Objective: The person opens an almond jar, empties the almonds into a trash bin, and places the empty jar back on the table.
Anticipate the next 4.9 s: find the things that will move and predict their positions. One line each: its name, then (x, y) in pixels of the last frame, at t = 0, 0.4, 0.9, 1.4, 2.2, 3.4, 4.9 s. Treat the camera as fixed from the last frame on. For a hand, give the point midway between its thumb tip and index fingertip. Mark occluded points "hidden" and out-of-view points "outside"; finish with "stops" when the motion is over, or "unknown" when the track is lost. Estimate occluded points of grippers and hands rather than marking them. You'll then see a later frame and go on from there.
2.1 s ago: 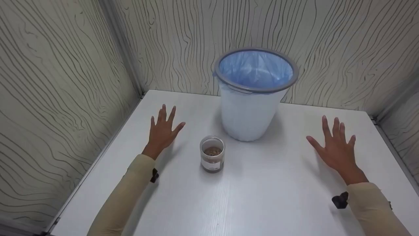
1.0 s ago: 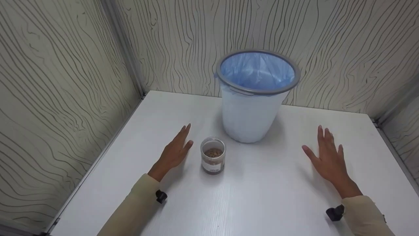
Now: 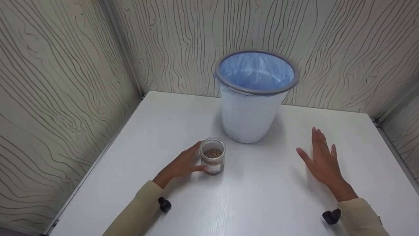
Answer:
clear almond jar with white label: (212, 159) (212, 159) (212, 159) (213, 160) (214, 159) (223, 160) (231, 153)
clear round jar lid: (212, 147) (212, 147) (213, 148) (213, 148) (214, 148) (225, 149) (238, 149)
left hand: (211, 159) (215, 161) (217, 161) (218, 161) (222, 161) (232, 162) (240, 160)

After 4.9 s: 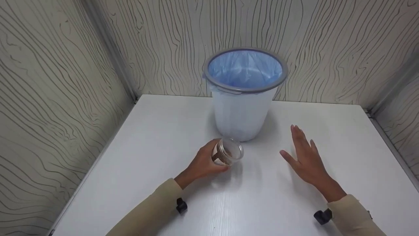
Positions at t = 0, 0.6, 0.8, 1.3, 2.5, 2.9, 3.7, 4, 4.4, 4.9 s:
clear almond jar with white label: (225, 153) (229, 152) (230, 151) (234, 147) (243, 145) (244, 145) (246, 145) stops
clear round jar lid: (232, 148) (236, 149) (238, 147) (242, 144) (251, 141) (253, 141) (253, 140) (254, 141) (255, 142) (257, 145)
left hand: (233, 159) (237, 159) (238, 158) (240, 154) (248, 150) (250, 150) (253, 150) stops

